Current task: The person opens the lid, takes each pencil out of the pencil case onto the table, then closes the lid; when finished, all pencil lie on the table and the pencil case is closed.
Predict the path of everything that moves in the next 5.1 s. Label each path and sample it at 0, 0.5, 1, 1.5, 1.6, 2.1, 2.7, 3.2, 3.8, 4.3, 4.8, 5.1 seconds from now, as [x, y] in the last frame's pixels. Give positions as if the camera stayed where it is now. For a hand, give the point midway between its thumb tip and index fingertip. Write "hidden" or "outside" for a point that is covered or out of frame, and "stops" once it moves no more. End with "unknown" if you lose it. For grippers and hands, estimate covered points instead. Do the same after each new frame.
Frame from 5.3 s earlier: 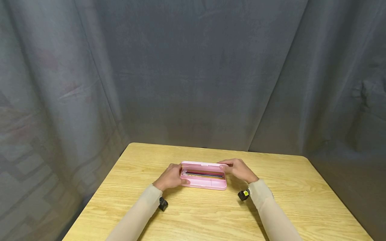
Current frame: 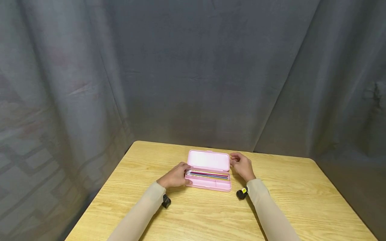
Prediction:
right hand: [234, 159] [229, 157] [218, 163] [214, 173] [214, 173] [213, 176] stops

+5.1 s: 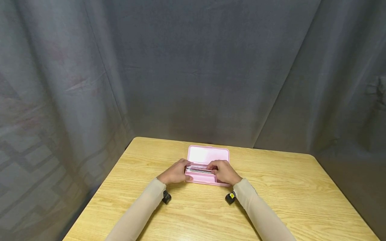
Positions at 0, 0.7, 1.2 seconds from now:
red pencil: [207, 168] [210, 166] [214, 156]
right hand: [212, 172] [215, 168] [219, 159]

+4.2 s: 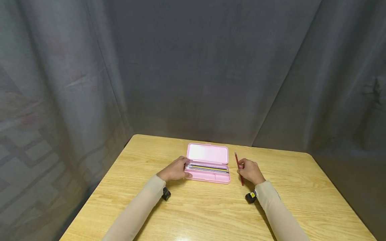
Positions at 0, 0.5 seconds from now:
right hand: [242, 169] [244, 161]

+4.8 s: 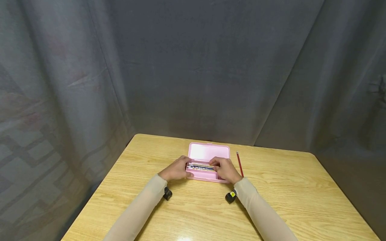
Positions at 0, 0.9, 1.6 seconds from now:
yellow pencil: [207, 166] [212, 158] [225, 152]
right hand: [214, 168] [216, 161] [228, 154]

